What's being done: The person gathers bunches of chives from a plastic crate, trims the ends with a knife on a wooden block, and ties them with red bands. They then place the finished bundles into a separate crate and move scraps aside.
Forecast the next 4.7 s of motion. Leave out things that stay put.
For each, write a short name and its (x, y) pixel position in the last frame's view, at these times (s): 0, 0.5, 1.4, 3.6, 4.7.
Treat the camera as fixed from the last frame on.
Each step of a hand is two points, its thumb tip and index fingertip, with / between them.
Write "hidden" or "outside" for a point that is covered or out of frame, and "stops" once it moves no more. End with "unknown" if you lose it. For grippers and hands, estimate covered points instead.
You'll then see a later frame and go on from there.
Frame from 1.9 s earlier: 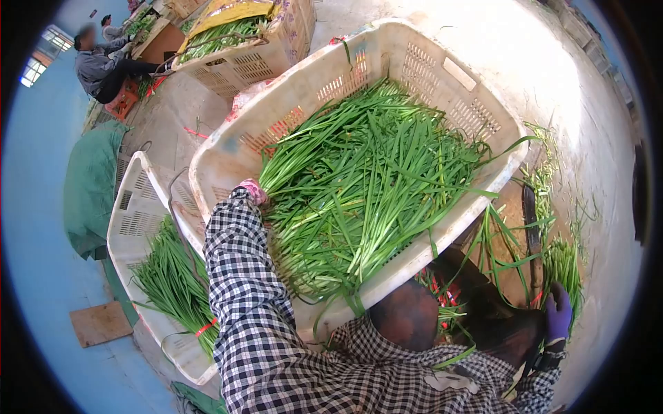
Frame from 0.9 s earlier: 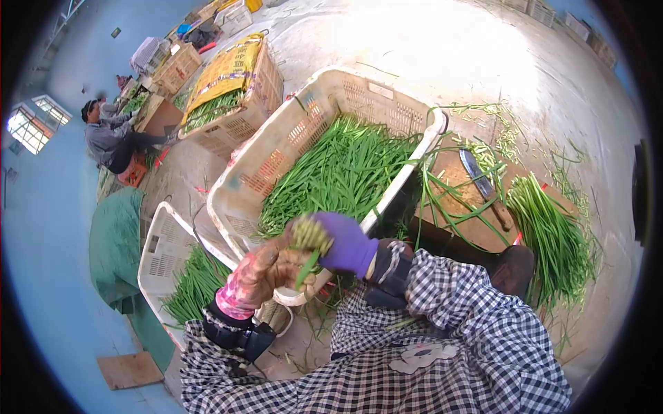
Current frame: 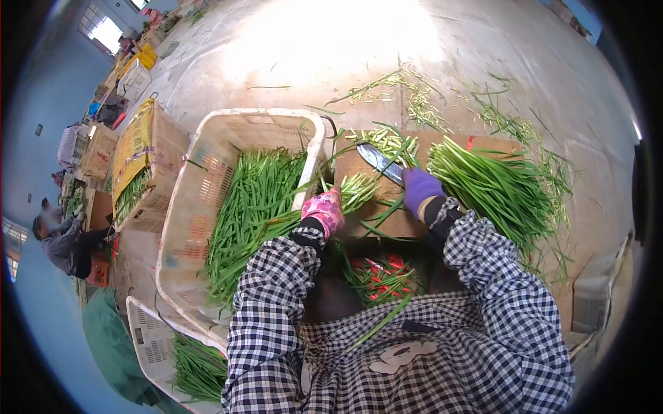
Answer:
bunch of green chives: (300, 215) (289, 232) (292, 236) (355, 216) (303, 297)
knife with wooden handle: (388, 168) (387, 154) (366, 194) hidden (430, 230)
left hand: (340, 215)/(335, 197) (345, 218)/(340, 204) (343, 218)/(340, 207) (319, 258)/(268, 224) (156, 296)/(190, 309)
right hand: (408, 188)/(408, 174) (397, 199)/(403, 182) (383, 223)/(385, 212) (362, 183)/(343, 169) (382, 314)/(373, 297)

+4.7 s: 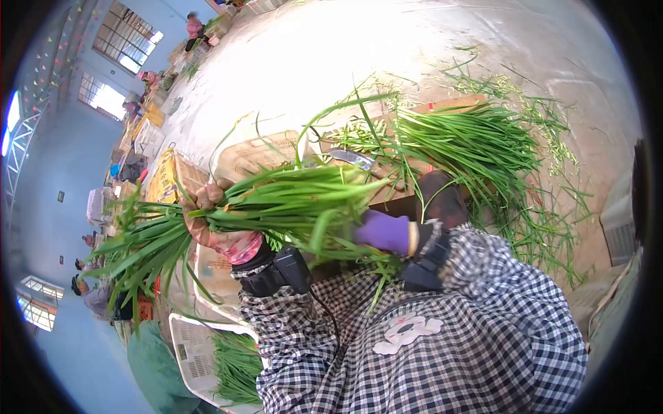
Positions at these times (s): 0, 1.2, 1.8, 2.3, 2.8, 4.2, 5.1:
bunch of green chives: (264, 205) (347, 215) (360, 218) (318, 193) (308, 210) (292, 216) (327, 214)
left hand: (182, 203)/(198, 208) (263, 184)/(270, 185) (269, 191)/(268, 183) (232, 180)/(242, 182) (243, 195)/(230, 187) (213, 215)/(212, 206) (235, 187)/(247, 178)
right hand: (344, 237)/(342, 231) (438, 187)/(434, 191) (442, 245)/(418, 170) (495, 270)/(494, 246) (473, 272)/(458, 267) (510, 258)/(517, 234) (420, 227)/(408, 204)

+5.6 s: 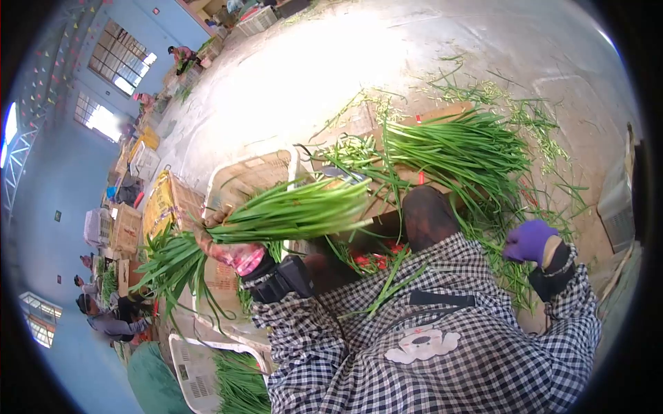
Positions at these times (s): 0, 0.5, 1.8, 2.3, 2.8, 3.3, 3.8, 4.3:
bunch of green chives: (264, 217) (282, 223) (348, 217) (369, 244) (360, 233) (376, 231) (383, 239) (380, 237)
left hand: (195, 224)/(210, 227) (208, 218)/(228, 220) (371, 255)/(345, 227) (390, 274)/(384, 254) (381, 275)/(382, 255) (395, 276)/(390, 250) (398, 277)/(383, 247) (396, 271)/(380, 240)
right hand: (506, 251)/(511, 243) (393, 237)/(376, 218) (341, 264)/(337, 221) (337, 205)/(330, 163) (476, 89)/(472, 91) (506, 199)/(506, 148) (413, 207)/(415, 198) (409, 216)/(405, 193)

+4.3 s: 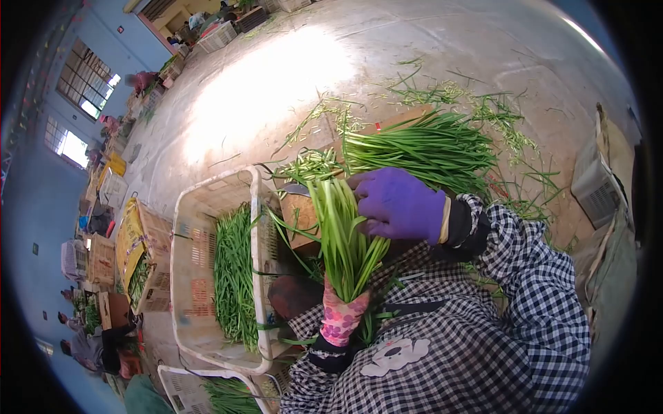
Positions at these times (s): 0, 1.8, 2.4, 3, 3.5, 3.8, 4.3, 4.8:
bunch of green chives: (347, 254) (354, 265) (358, 264) (353, 255) (354, 261) (371, 262) (376, 255) (378, 256)
left hand: (368, 285)/(347, 256) (369, 313)/(374, 295) (373, 307)/(378, 285) (366, 305)/(368, 279) (365, 301)/(366, 277) (345, 284)/(373, 274) (346, 277)/(365, 263) (353, 286)/(366, 277)
right hand: (372, 233)/(365, 210) (479, 147)/(474, 154) (388, 224)/(384, 227) (504, 185)/(501, 184) (450, 191)/(445, 191) (507, 188)/(513, 166) (406, 217)/(392, 200) (498, 188)/(502, 184)

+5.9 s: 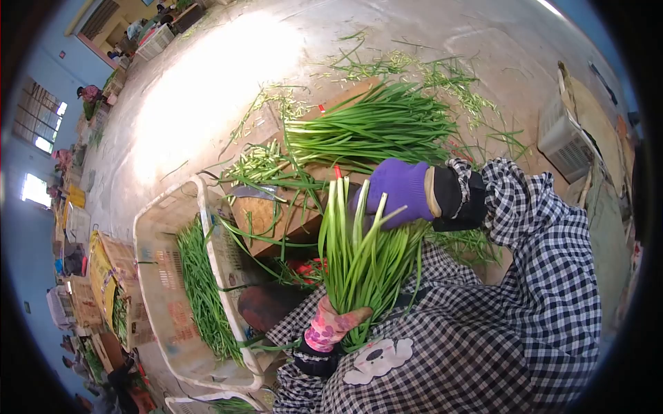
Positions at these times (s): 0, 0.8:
right hand: (374, 225)/(366, 212) (357, 222)/(356, 220)

